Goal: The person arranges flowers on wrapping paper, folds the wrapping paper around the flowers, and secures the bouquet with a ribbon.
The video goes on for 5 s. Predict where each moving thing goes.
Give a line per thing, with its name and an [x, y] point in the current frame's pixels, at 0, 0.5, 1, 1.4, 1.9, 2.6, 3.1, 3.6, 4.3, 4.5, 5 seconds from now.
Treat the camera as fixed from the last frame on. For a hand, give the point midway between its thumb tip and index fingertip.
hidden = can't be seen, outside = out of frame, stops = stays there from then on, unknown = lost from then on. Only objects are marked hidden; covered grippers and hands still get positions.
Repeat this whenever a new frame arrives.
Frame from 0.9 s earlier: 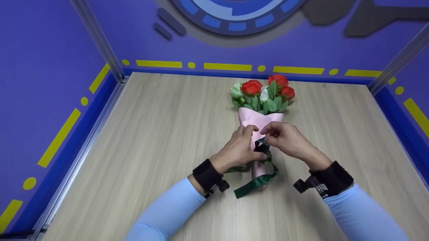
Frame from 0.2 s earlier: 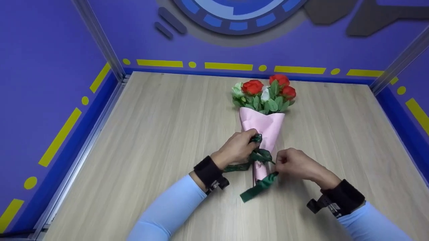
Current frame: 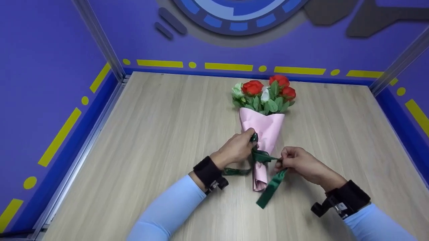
left hand: [257, 144] [259, 144] [262, 149] [269, 151] [264, 150] [262, 152] [262, 150] [262, 150] [261, 151] [262, 153] [253, 151]
right hand: [285, 165] [274, 166] [272, 163] [272, 160] [272, 159] [270, 155] [268, 159] [268, 155] [268, 157] [272, 153] [275, 153]

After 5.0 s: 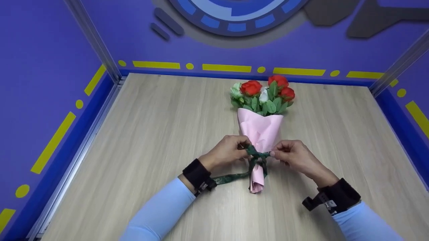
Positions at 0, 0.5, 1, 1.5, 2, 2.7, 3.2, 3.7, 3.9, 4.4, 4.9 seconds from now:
left hand: [252, 155] [243, 157] [241, 159] [253, 159] [242, 166] [237, 159] [239, 157] [241, 157] [242, 159] [240, 160] [237, 163]
right hand: [274, 157] [280, 161] [283, 163] [282, 163] [283, 164] [283, 158] [258, 176] [285, 188] [282, 159] [278, 161] [283, 164]

